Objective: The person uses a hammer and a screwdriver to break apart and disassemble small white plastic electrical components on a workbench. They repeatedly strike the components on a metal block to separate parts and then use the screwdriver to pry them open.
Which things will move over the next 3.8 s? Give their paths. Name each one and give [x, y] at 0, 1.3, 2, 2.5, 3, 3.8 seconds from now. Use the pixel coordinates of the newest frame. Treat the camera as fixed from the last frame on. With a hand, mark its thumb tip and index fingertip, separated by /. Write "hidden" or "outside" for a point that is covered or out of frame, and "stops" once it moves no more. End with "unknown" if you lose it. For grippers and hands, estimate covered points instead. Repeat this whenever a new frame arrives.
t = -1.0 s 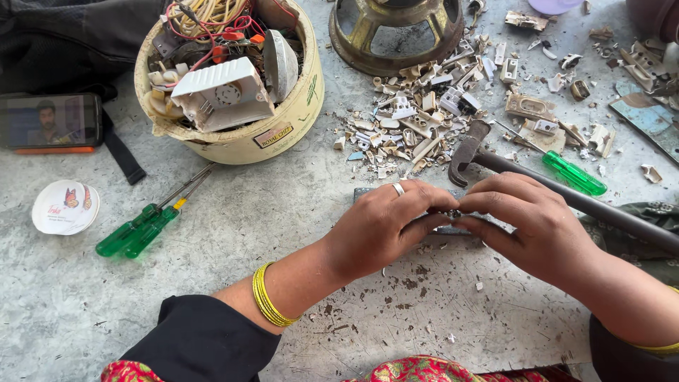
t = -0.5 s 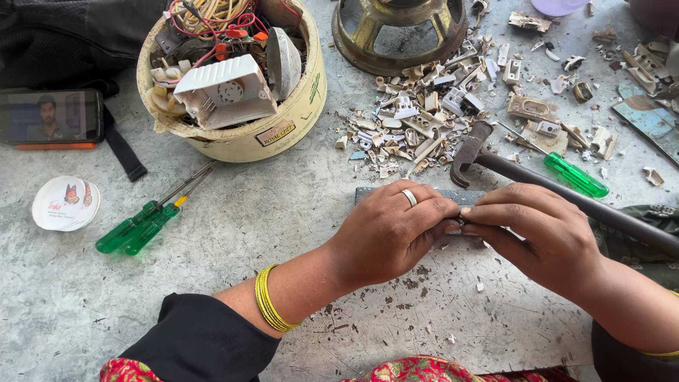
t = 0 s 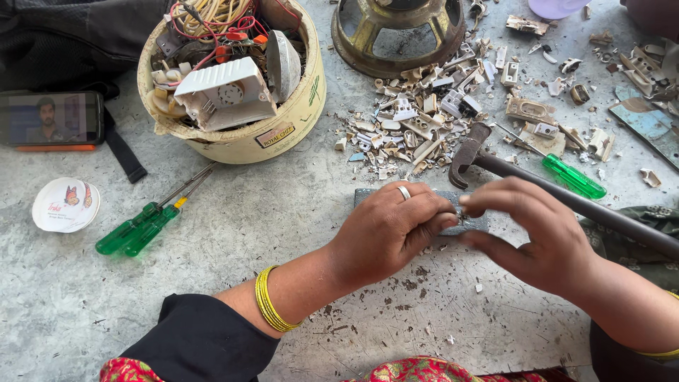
right hand: [467, 241]/[470, 203] [469, 239]/[474, 219] [469, 232]/[478, 199] [470, 238]/[475, 213] [470, 237]/[471, 210] [478, 230]/[471, 219]

